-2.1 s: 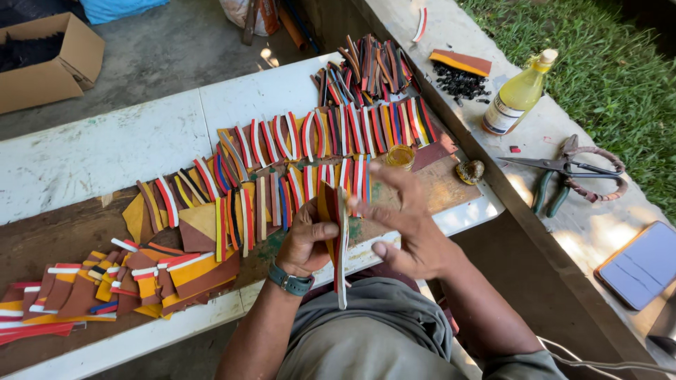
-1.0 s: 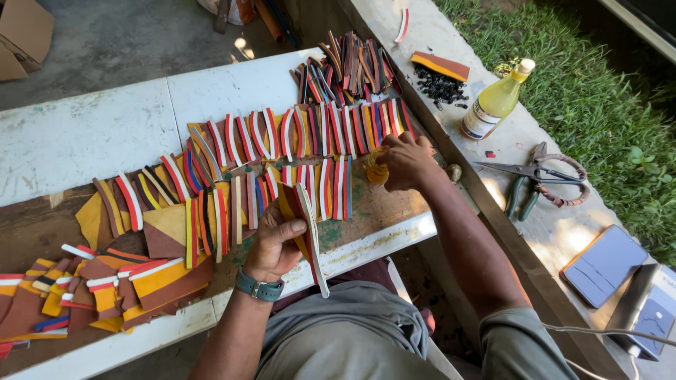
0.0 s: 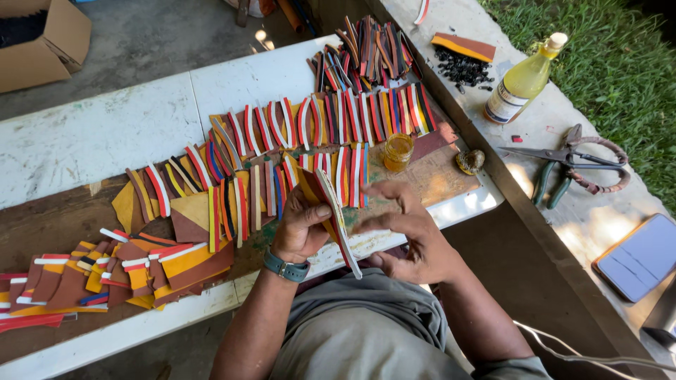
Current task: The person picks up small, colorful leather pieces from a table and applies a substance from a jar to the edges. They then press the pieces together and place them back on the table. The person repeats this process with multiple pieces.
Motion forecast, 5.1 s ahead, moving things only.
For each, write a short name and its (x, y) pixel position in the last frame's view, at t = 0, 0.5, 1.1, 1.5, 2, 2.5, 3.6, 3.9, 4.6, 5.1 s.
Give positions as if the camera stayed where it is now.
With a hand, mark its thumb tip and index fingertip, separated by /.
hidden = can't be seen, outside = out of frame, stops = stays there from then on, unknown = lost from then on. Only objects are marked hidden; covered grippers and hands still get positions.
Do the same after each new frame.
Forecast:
yellow and brown leather piece with red-white edge: (323, 206) (326, 203) (314, 192) (316, 181) (319, 188) (311, 185) (296, 180) (296, 178) (307, 185) (295, 177)
left hand: (326, 209)/(328, 190) (327, 209)/(328, 190) (324, 205)/(320, 180) (333, 205)/(333, 188) (327, 214)/(333, 189) (319, 209)/(323, 184) (314, 202)/(308, 175) (311, 200)/(311, 175) (321, 212)/(320, 181) (312, 203)/(311, 176)
right hand: (372, 263)/(359, 229) (360, 260)/(343, 215) (354, 221)/(378, 177) (348, 225)/(374, 179) (363, 262)/(345, 225) (350, 269)/(342, 221) (331, 245)/(345, 233) (323, 256)/(346, 239) (351, 265)/(348, 222) (356, 287)/(350, 238)

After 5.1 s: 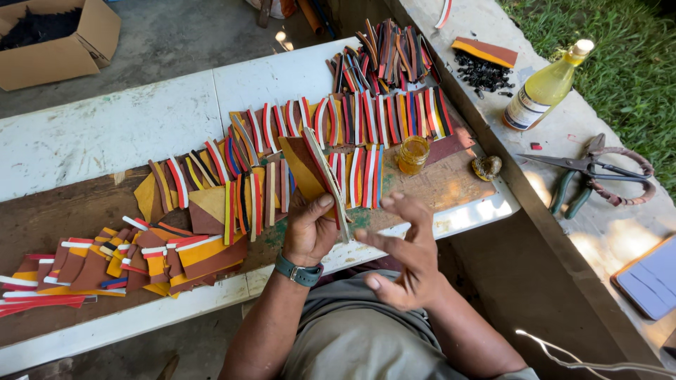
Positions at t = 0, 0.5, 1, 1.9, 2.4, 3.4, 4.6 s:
yellow and brown leather piece with red-white edge: (312, 172) (302, 177) (302, 173) (317, 179) (317, 178) (335, 204) (162, 182)
left hand: (327, 198)/(327, 173) (329, 194)/(308, 164) (329, 191)/(310, 160) (332, 205)/(330, 179) (329, 208)/(332, 178) (328, 233)/(341, 206) (155, 184)/(154, 179)
right hand: (368, 280)/(363, 232) (354, 220)/(376, 196) (355, 224)/(360, 202) (359, 264)/(357, 222) (368, 278)/(359, 236) (365, 237)/(357, 202) (487, 169)/(510, 140)

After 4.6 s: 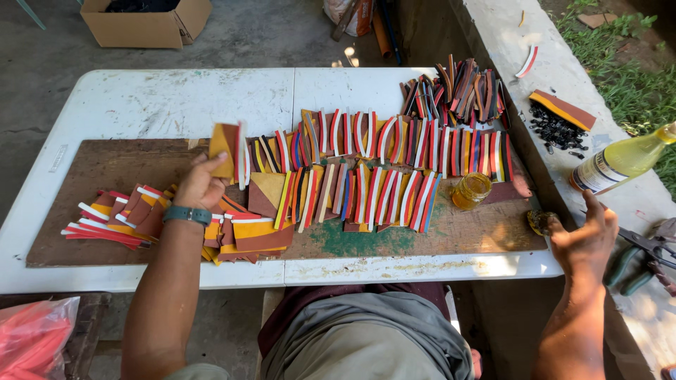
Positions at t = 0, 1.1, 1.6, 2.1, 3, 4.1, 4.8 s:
yellow and brown leather piece with red-white edge: (228, 153) (259, 194) stops
small glass jar of amber glue: (470, 191) (470, 191) (477, 186) (446, 243) (399, 276) (386, 230) (418, 232)
glue-crusted jar lid: (542, 223) (549, 211) (492, 178) (469, 227) (400, 270) (398, 219) (432, 219)
left hand: (224, 153)/(224, 149) (260, 166)/(238, 162) (402, 240)/(400, 221) (458, 267)/(447, 219) (412, 303)/(421, 278) (399, 242)/(387, 217) (426, 242)/(414, 213)
right hand: (552, 220)/(586, 196) (539, 229)/(547, 185) (467, 188)/(475, 150) (446, 234)/(464, 211) (425, 290)/(411, 234) (401, 235)/(404, 204) (426, 240)/(430, 213)

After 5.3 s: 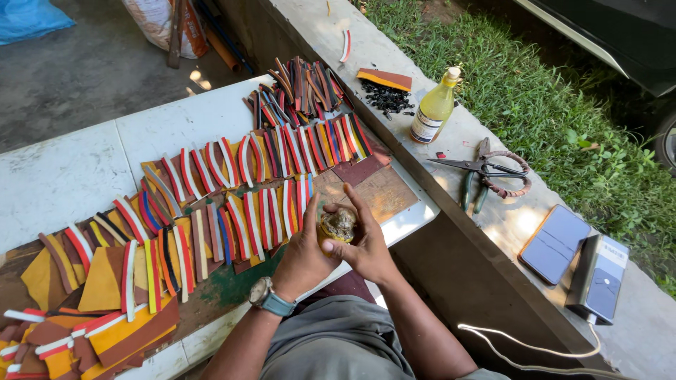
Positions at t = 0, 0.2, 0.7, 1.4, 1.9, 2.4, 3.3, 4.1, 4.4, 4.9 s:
small glass jar of amber glue: (335, 231) (349, 225) (393, 160) (395, 160) (385, 180) stops
glue-crusted jar lid: (340, 222) (359, 214) (397, 150) (398, 150) (389, 170) stops
left hand: (343, 248)/(312, 190) (350, 244)/(319, 181) (347, 244)/(324, 204) (318, 237)/(305, 213) (319, 266)/(339, 244) (208, 234)/(164, 197) (212, 275)/(202, 195) (221, 275)/(249, 194) (212, 244)/(198, 184) (232, 212)/(201, 163)
right hand: (322, 248)/(347, 185) (342, 243)/(374, 179) (377, 166)/(412, 132) (374, 176)/(420, 139) (303, 302)/(297, 293) (240, 277)/(220, 242) (279, 276)/(262, 270) (268, 291)/(277, 291) (282, 266)/(256, 246) (254, 297)/(246, 244)

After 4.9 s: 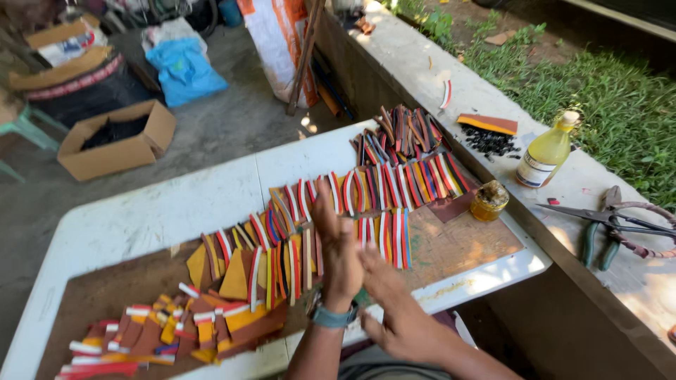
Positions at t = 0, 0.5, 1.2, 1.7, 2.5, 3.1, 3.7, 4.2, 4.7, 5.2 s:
left hand: (349, 227)/(325, 189) (351, 249)/(384, 200) (298, 234)/(309, 181) (352, 242)/(330, 215) (322, 241)/(327, 197) (330, 234)/(312, 195) (369, 243)/(341, 215) (291, 240)/(320, 187) (330, 240)/(314, 198) (303, 243)/(333, 194)
right hand: (359, 306)/(355, 257) (389, 277)/(384, 272) (390, 279)/(347, 244) (371, 286)/(356, 245) (364, 275)/(353, 260) (363, 297)/(347, 255) (372, 296)/(360, 266) (389, 294)/(347, 266) (371, 294)/(359, 251) (350, 347)/(348, 262)

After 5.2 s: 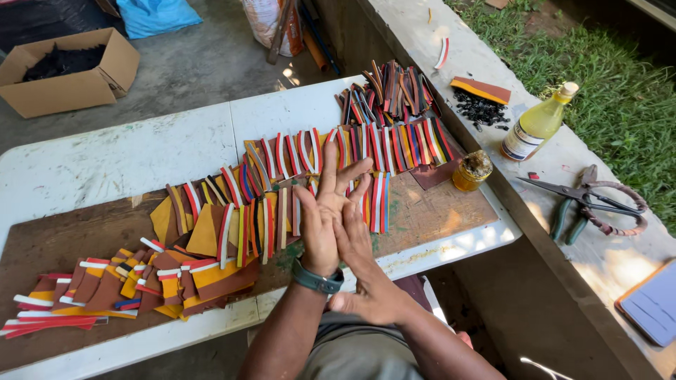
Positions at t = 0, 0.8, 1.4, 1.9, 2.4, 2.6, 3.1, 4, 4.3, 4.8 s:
small glass jar of amber glue: (470, 173) (470, 173) (470, 173) (470, 173) (470, 173) (470, 173) (470, 173) (487, 176) (484, 174) (501, 134)
glue-crusted jar lid: (476, 164) (476, 164) (476, 164) (476, 164) (476, 164) (476, 164) (476, 164) (492, 167) (487, 167) (504, 126)
left hand: (298, 196)/(331, 149) (303, 183)/(297, 139) (319, 192)/(321, 161) (308, 201)/(326, 221) (335, 220)/(354, 209) (354, 230)/(373, 213) (382, 211)/(394, 186) (465, 189)/(443, 154) (487, 192)/(476, 157) (507, 150)/(492, 118)
right hand: (336, 304)/(339, 221) (336, 286)/(339, 227) (386, 273)/(367, 220) (366, 273)/(361, 257) (385, 244)/(383, 248) (357, 250)/(356, 252) (400, 237)/(395, 190) (466, 220)/(467, 212) (477, 221)/(481, 217) (507, 216)/(505, 203)

